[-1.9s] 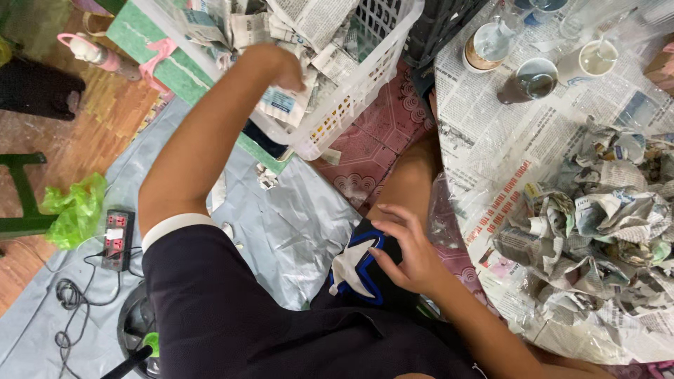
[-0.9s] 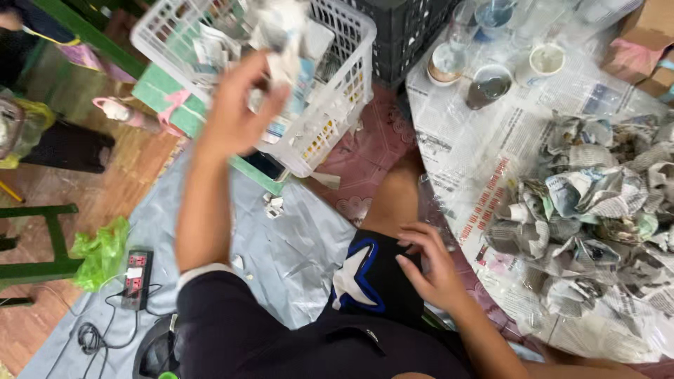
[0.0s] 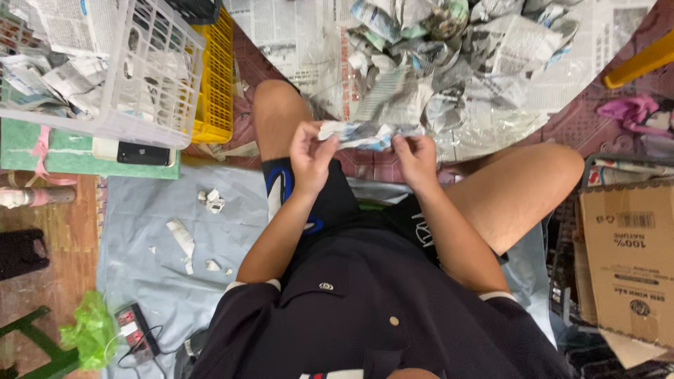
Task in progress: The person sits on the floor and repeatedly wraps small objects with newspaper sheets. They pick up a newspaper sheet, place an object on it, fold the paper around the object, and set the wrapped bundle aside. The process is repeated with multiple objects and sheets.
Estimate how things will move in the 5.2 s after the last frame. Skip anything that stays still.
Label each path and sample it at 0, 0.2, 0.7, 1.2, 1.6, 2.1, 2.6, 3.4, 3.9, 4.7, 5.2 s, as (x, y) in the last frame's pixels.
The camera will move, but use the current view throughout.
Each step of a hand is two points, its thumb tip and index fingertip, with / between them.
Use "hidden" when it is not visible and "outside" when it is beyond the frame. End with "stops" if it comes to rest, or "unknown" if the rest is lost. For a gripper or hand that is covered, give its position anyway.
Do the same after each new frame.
crumpled newspaper sheet with blue headline: (374, 116) (357, 139) (352, 164) (333, 163) (319, 156) (299, 141) (292, 159) (276, 141) (275, 145) (288, 176) (293, 183)
small grey ceramic piece: outside outside outside outside outside outside outside outside outside (293, 142) hidden
left hand: (339, 137)/(327, 132) (350, 161)/(341, 139) (327, 168)/(307, 141) (311, 141)/(305, 143) (290, 139)/(284, 139) (270, 152)/(264, 134) (281, 145)/(267, 151) (325, 153)/(309, 107) (318, 149)/(312, 116) (332, 197)/(325, 161) (265, 137)/(254, 122)
right hand: (394, 136)/(390, 138) (372, 158)/(374, 156) (381, 157)/(385, 162) (368, 176)/(367, 140) (353, 167)/(359, 138) (365, 162)/(374, 137) (346, 183)/(343, 167) (277, 20)/outside outside (292, 154)/(291, 136) (294, 136)/(289, 121)

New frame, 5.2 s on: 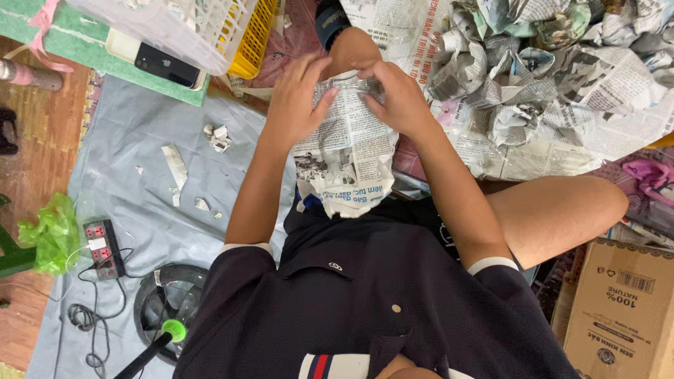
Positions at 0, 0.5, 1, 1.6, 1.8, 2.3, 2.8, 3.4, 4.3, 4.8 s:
left hand: (333, 86)/(325, 65) (338, 104)/(327, 80) (342, 106)/(337, 82) (337, 110)/(340, 91) (334, 110)/(340, 90) (335, 105)/(339, 88) (334, 124)/(341, 109) (317, 104)/(319, 90) (326, 141)/(329, 127) (332, 136)/(332, 120)
right hand: (361, 96)/(366, 77) (366, 105)/(365, 88) (359, 95)/(358, 56) (364, 113)/(364, 71) (369, 100)/(367, 85) (372, 109)/(362, 84) (360, 115)/(366, 108) (352, 128)/(349, 109) (354, 129)/(357, 124) (352, 137)/(351, 120)

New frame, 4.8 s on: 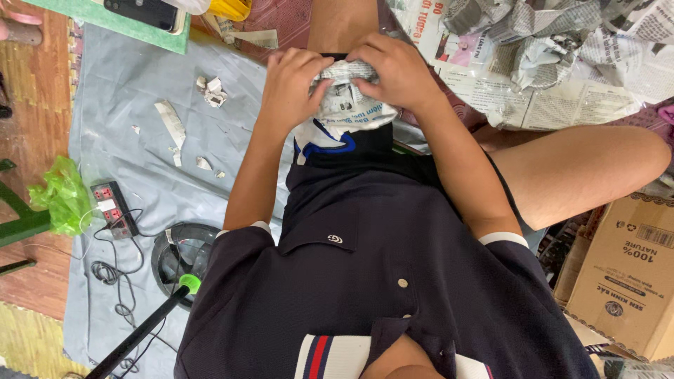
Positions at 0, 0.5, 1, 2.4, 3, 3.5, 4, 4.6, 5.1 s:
crumpled newspaper sheet with blue headline: (348, 95) (354, 95) (352, 107) (367, 151) (492, 50) outside outside outside hidden
left hand: (331, 82)/(329, 62) (338, 90)/(336, 85) (345, 112)/(346, 98) (359, 162)/(368, 139) (489, 49)/(498, 29) outside outside outside outside
right hand: (355, 82)/(353, 61) (357, 86)/(359, 75) (363, 115)/(366, 86) (388, 151)/(386, 138) (509, 100)/(530, 68) outside (552, 12)/outside (556, 2)/outside (522, 21)/outside

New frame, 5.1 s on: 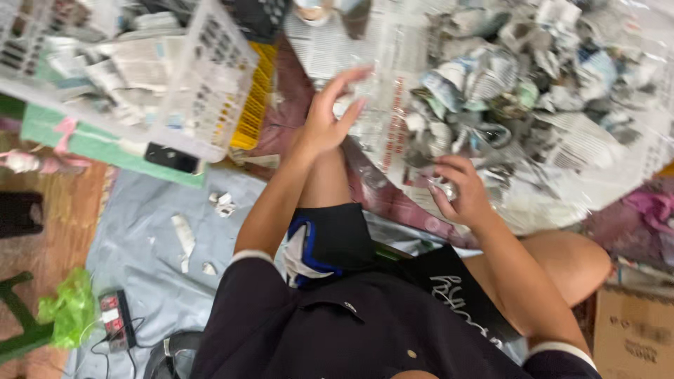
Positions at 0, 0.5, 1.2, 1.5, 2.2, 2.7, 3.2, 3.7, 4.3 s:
newspaper sheet with light blue text box: (142, 58) (142, 58) (142, 58) (141, 76) (104, 136) (429, 183) (458, 190) (444, 168) (455, 182)
left hand: (362, 102)/(363, 69) (134, 93)/(140, 88) (188, 137)/(179, 141) (179, 127)/(167, 126) (167, 156)/(121, 109) (405, 177)/(416, 158) (429, 212)/(432, 169) (398, 153)/(398, 135) (425, 196)/(427, 174)
right hand: (435, 183)/(441, 164) (298, 213)/(282, 183) (233, 209)/(220, 193) (235, 208)/(223, 191) (274, 201)/(263, 179) (442, 197)/(442, 185) (433, 191)/(452, 197) (476, 178)/(472, 171) (468, 180)/(466, 172)

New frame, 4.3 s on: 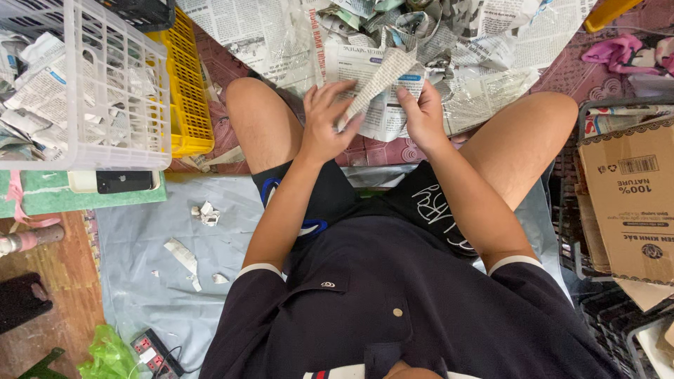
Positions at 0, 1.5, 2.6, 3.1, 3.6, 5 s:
newspaper sheet with light blue text box: (374, 89) (281, 158) (273, 156) (268, 158) (278, 162) (294, 185)
small brown glazed ceramic piece: hidden hidden hidden hidden outside (272, 126)
left hand: (363, 121)/(356, 98) (311, 163)/(286, 120) (298, 143)/(281, 110) (295, 146)/(285, 117) (301, 145)/(289, 116) (270, 143)/(257, 119)
right hand: (402, 89)/(397, 83) (325, 165)/(324, 130) unknown

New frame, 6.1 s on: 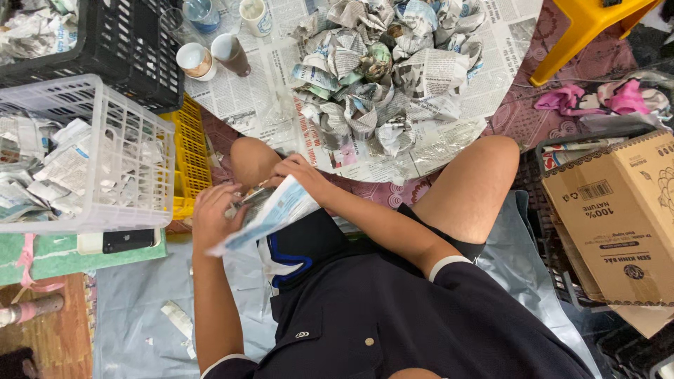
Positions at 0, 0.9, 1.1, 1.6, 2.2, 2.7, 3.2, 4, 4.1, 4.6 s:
newspaper sheet with light blue text box: (269, 214) (267, 219) (265, 228) (264, 211) (267, 220) (270, 221) (270, 212) (274, 212) (270, 207) (277, 203)
left hand: (247, 207)/(239, 199) (250, 211)/(248, 203) (246, 207)/(244, 192) (250, 216)/(243, 196) (244, 215)/(243, 203) (247, 214)/(242, 191) (245, 207)/(243, 193) (258, 210)/(252, 197) (257, 207)/(250, 196) (264, 204)/(259, 206)
right hand: (280, 194)/(268, 186) (284, 194)/(281, 193) (280, 196)/(269, 187) (279, 203)/(274, 188) (278, 205)/(267, 188) (276, 201)/(261, 185) (273, 199)/(261, 185) (273, 205)/(267, 188) (273, 203)/(265, 187) (287, 193)/(281, 181)

